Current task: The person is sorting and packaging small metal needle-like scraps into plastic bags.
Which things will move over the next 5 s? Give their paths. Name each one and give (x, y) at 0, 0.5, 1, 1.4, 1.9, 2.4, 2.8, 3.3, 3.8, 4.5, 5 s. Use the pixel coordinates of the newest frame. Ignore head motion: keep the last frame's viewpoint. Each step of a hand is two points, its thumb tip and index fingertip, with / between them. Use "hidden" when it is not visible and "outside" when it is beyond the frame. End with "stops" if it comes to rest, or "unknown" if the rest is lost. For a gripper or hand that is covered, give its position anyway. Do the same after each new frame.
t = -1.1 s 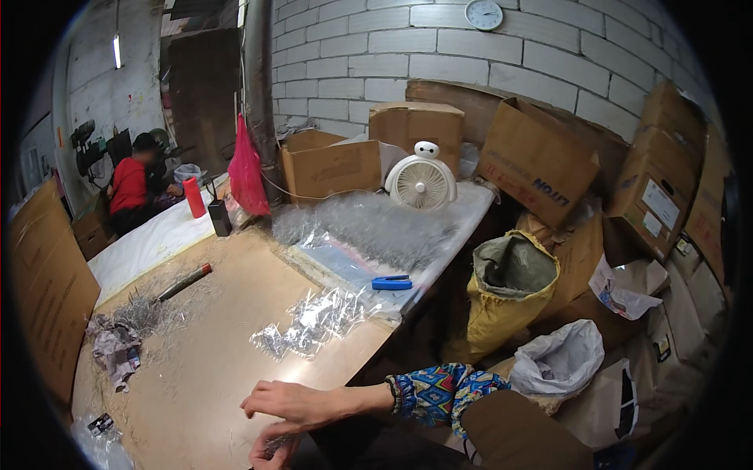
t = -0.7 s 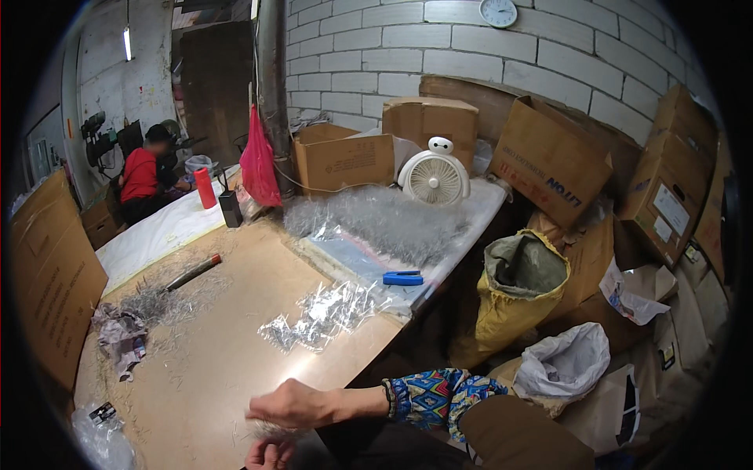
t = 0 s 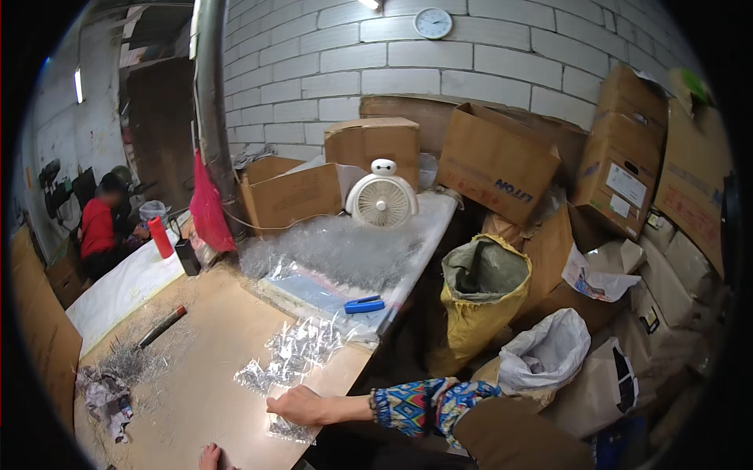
small handful of metal needles: (292, 429) (265, 393) hidden hidden hidden hidden hidden hidden hidden hidden hidden
bundle of shiny metal needles: (296, 350) (296, 350) (292, 351) (296, 348) (293, 341) (295, 349) (298, 338) (286, 272) (277, 258) hidden hidden
left hand: outside/(218, 451) (222, 451)/(208, 432) (269, 389)/(242, 357) (295, 382)/(272, 325) (301, 370)/(274, 314) (295, 380)/(277, 329) (297, 366)/(295, 337) (283, 287)/(277, 272) (281, 271)/(259, 242) (269, 270)/(243, 251) (233, 410)/(207, 391)
right hand: (274, 409)/(278, 406) (248, 375)/(261, 374) (331, 333)/(342, 315) (314, 334)/(312, 322) (295, 336)/(302, 344) (327, 358)/(298, 316) (317, 347)/(293, 314) (305, 326)/(303, 308) (289, 271)/(285, 261) (304, 314)/(310, 292) (189, 373)/(183, 363)

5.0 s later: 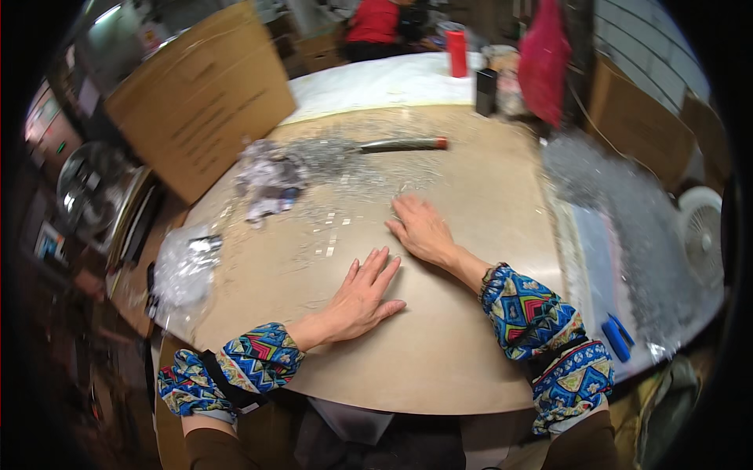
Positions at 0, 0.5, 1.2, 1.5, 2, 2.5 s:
metal hand rake with red-tipped handle: (394, 146) (406, 147) (397, 189) (404, 203) (434, 227) (358, 287)
crumpled gray-purple patterned rag: (271, 182) (287, 178) (301, 253) (288, 152) (296, 231) (308, 313)
tangled heap of metal needles: (329, 160) (329, 160) (283, 220) (277, 260) (319, 267) (347, 279)
left hand: (399, 302)/(393, 258) (287, 165)/(255, 156) (323, 254)/(331, 235) (300, 145)/(285, 124) (309, 231)/(305, 209) (331, 338)/(351, 319)
right hand: (391, 220)/(394, 202) (444, 153)/(435, 137) (452, 119)/(457, 146) (424, 102)/(452, 146) (552, 118)/(540, 170) (347, 192)/(384, 225)

